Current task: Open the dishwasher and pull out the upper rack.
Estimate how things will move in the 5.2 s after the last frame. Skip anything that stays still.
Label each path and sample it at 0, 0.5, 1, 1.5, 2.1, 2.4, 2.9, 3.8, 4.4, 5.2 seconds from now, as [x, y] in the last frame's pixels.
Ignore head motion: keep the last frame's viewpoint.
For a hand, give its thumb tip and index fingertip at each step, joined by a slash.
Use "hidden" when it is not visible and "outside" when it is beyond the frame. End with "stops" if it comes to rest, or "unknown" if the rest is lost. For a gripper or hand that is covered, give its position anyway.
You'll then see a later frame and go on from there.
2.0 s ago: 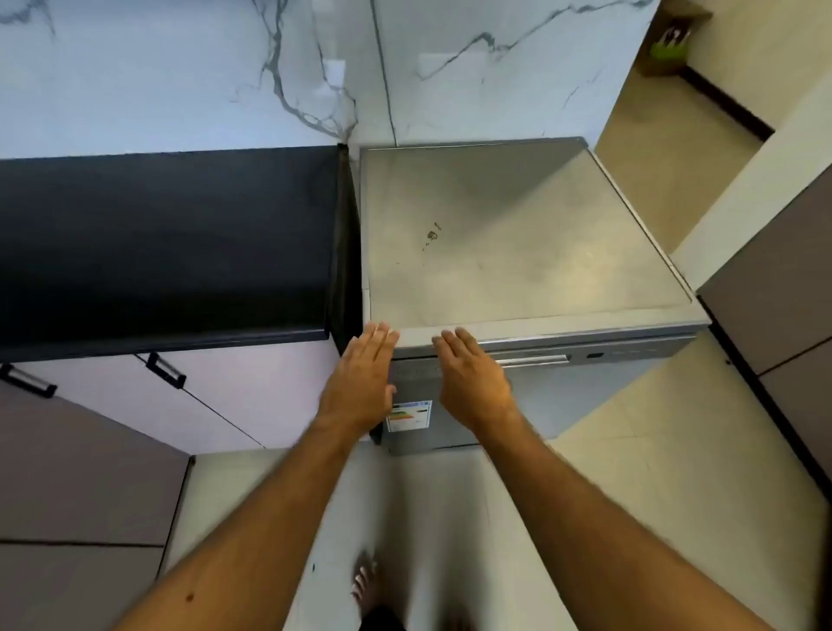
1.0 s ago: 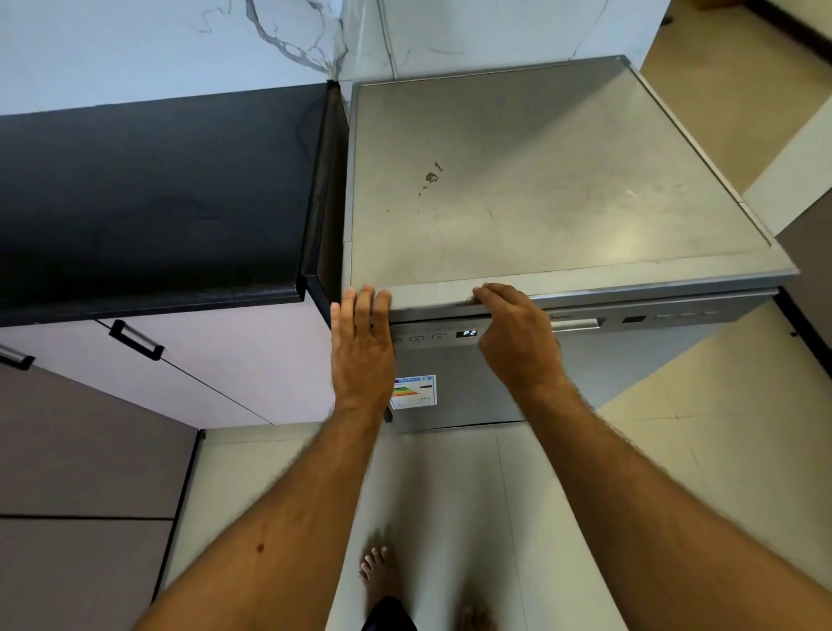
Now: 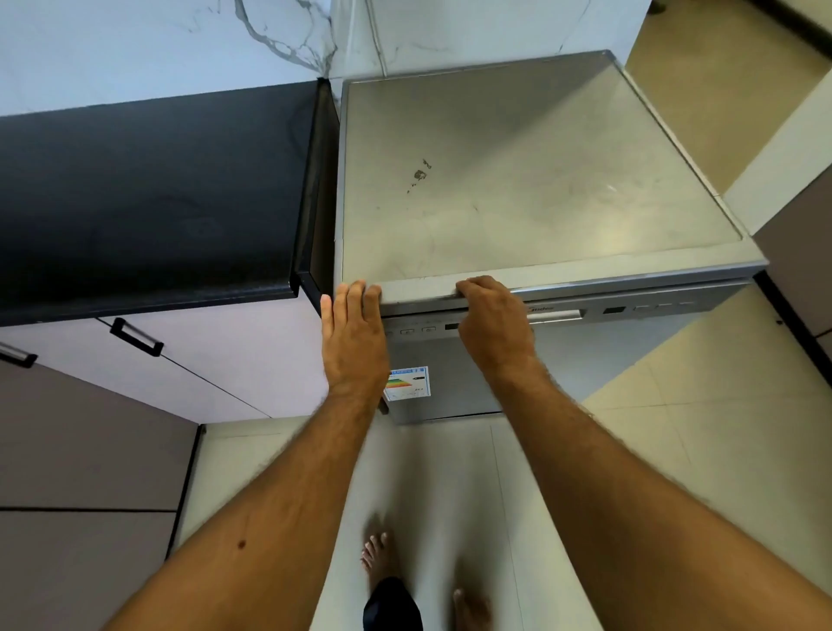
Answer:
stainless steel dishwasher door: [553, 354] [553, 354] [553, 354] [553, 354] [553, 354] [553, 354] [553, 354] [553, 354] [553, 354] [529, 360]
left hand: [373, 334]/[375, 287] [364, 222]/[349, 165] outside outside outside outside [372, 13]/outside [430, 199]/[429, 179] [464, 293]/[474, 258] [471, 348]/[479, 287]
right hand: [477, 304]/[462, 283] [439, 209]/[432, 177] outside outside [398, 9]/outside [410, 16]/[402, 0] [426, 57]/[412, 40] [513, 203]/[496, 189] [554, 308]/[563, 299] [556, 329]/[551, 314]

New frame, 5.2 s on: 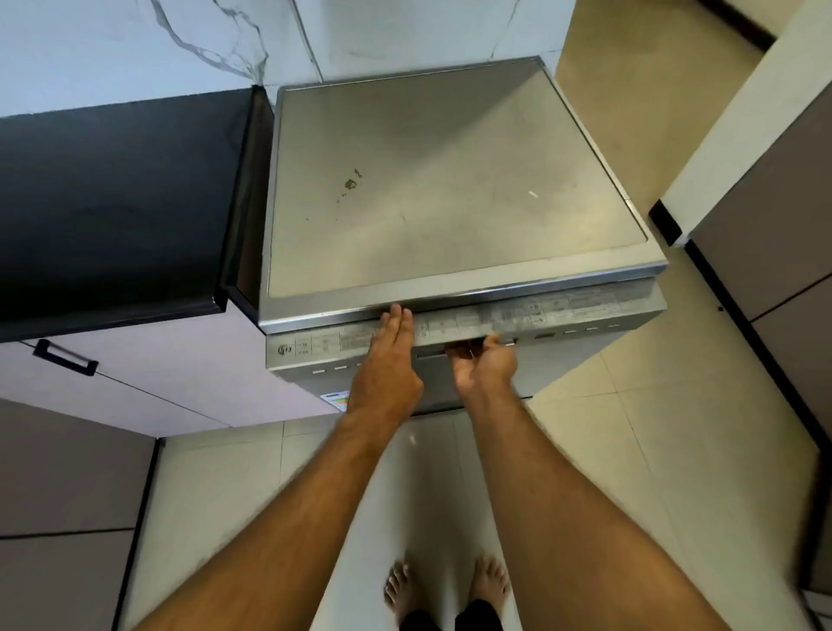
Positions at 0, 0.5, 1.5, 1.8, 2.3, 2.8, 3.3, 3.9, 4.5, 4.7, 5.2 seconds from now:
stainless steel dishwasher door: [449, 371] [473, 407] [477, 458] [475, 484] [479, 511] [475, 511] [468, 503] [466, 497] [466, 502] stops
left hand: [395, 360]/[400, 301] [429, 433]/[418, 393] [454, 537]/[447, 532] [457, 581]/[454, 544] outside/[459, 614] outside outside outside outside/[457, 629] outside/[448, 622] [441, 603]/[434, 570]
right hand: [481, 338]/[475, 324] [513, 430]/[493, 422] [502, 550]/[508, 504] [500, 590]/[507, 556] [522, 614]/[525, 605] outside outside outside outside outside/[495, 626] [497, 586]/[482, 557]

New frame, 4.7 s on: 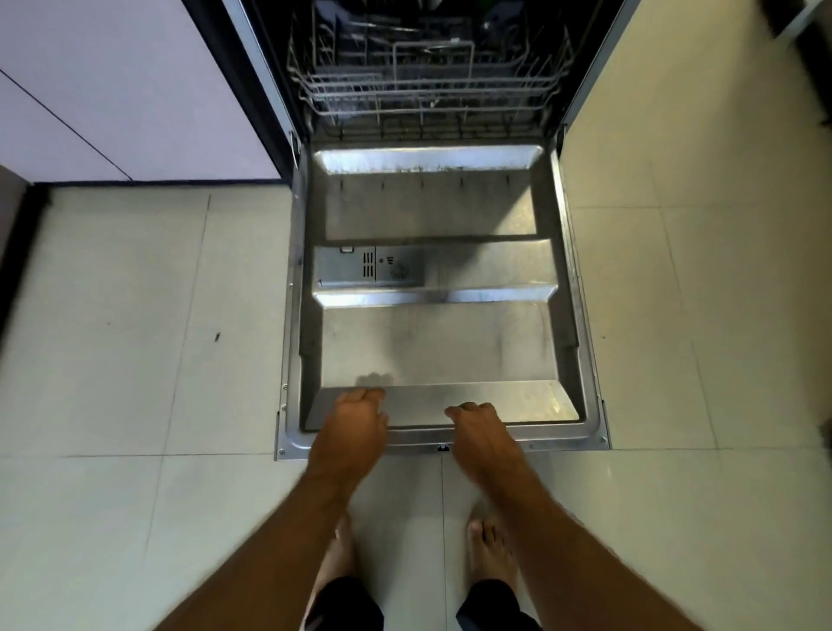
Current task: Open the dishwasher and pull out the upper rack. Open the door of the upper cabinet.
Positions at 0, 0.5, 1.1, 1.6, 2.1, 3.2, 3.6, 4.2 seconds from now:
left hand: [382, 410]/[381, 391] [351, 283]/[349, 245] outside outside outside outside outside [352, 31]/[377, 20]
right hand: [462, 436]/[449, 407] [459, 282]/[440, 251] outside outside outside outside outside outside/[532, 23]

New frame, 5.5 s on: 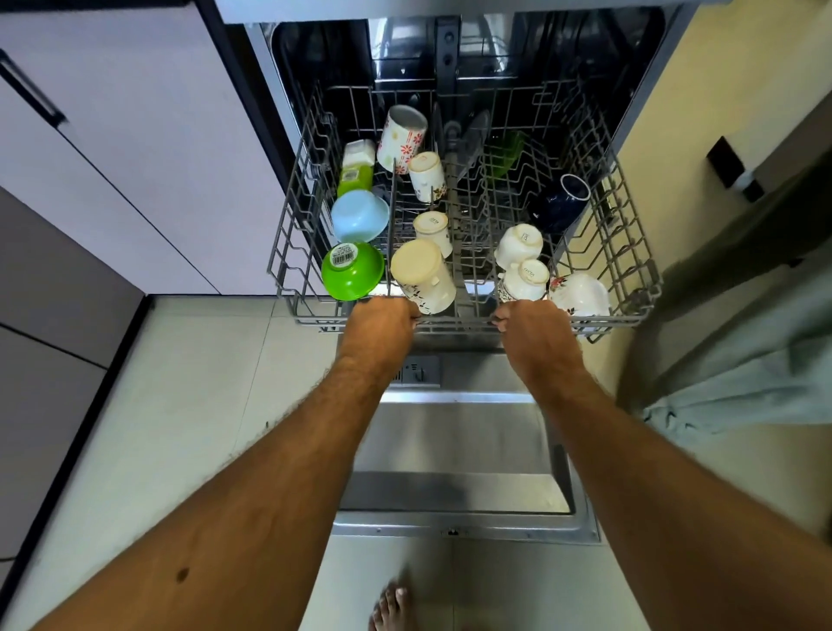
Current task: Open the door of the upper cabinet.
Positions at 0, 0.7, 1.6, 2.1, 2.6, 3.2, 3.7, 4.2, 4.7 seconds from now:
grey wire upper dish rack: [462, 215] [459, 249] [462, 262] [458, 257] [458, 257] [458, 257] [458, 257] [458, 257] hidden
left hand: [401, 319]/[416, 310] [396, 377]/[418, 364] [395, 402]/[416, 384] [402, 406]/[418, 393] [382, 270]/[375, 275] unknown
right hand: [508, 313]/[502, 310] [518, 376]/[504, 364] [524, 402]/[505, 384] [518, 394]/[505, 403] [495, 239]/[505, 273] unknown

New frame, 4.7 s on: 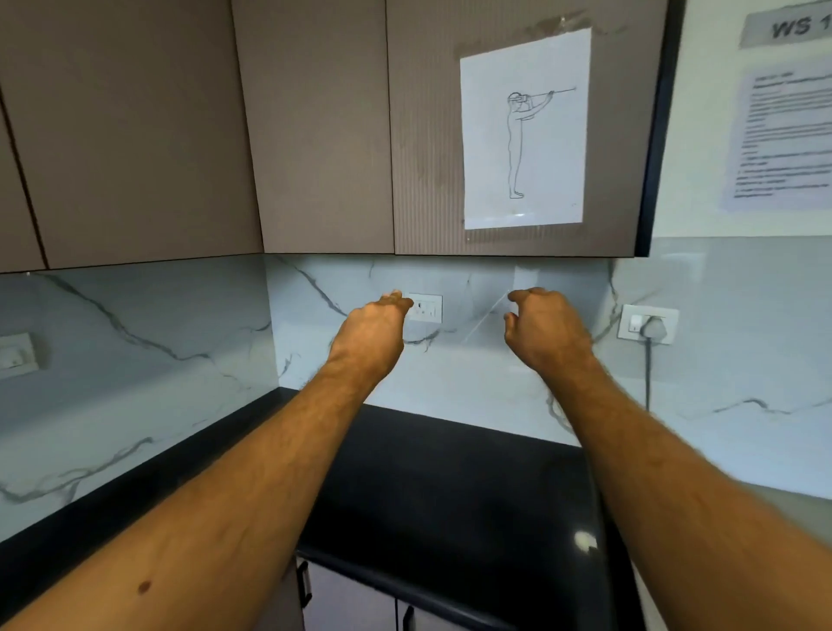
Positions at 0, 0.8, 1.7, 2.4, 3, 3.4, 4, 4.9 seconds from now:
brown cabinet door with taped drawing: [523, 117] [523, 117] [508, 119] [467, 87] [478, 36] outside outside outside
left hand: [372, 325]/[406, 287] [354, 250]/[372, 223] [390, 237]/[387, 213] [360, 202]/[370, 204] [389, 171]/[389, 182] [470, 161]/[460, 170] [679, 155]/[663, 157] outside
right hand: [511, 311]/[516, 298] [427, 248]/[432, 221] [412, 262]/[404, 215] [417, 255]/[378, 201] [386, 270]/[401, 195] [444, 231]/[501, 158] [635, 217]/[705, 152] outside

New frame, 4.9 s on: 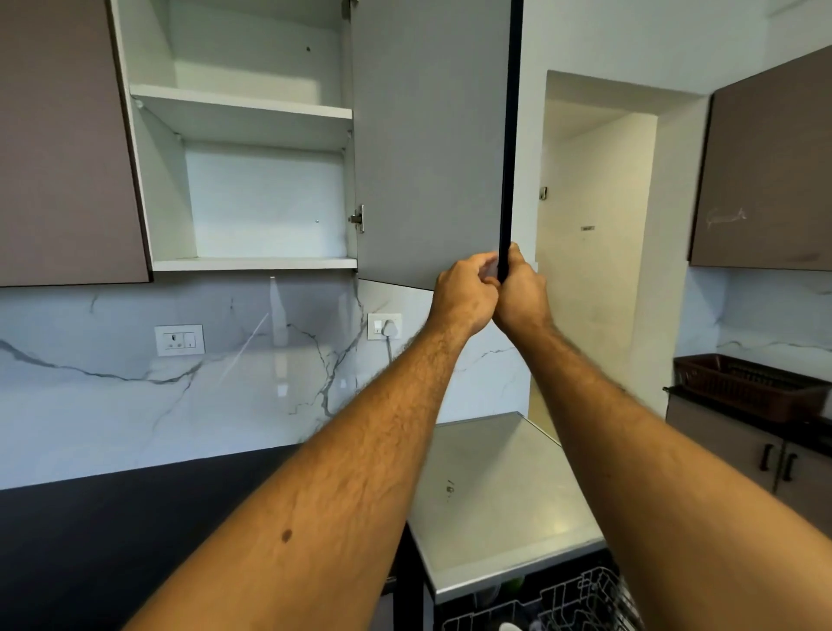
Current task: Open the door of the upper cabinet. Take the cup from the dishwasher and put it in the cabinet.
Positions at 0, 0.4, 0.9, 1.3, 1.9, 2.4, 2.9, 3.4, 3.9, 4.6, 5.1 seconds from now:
brown cabinet door with taped drawing: [433, 130] [441, 235] stops
white mug with red flowers: hidden outside outside outside outside outside outside outside [565, 630] [484, 566] [257, 468]
small white patterned cup: hidden outside outside outside outside outside outside outside outside [538, 543] [348, 440]
left hand: [488, 280]/[492, 253] [459, 343]/[474, 315] [504, 627]/[513, 592] outside outside outside/[504, 623] outside/[492, 625] outside/[503, 626] outside/[551, 608] [523, 576]/[461, 523] [300, 464]/[242, 421]
right hand: [495, 254]/[495, 253] [501, 350]/[509, 321] outside/[580, 630] outside outside outside outside outside outside [518, 564]/[536, 520] [321, 454]/[355, 415]

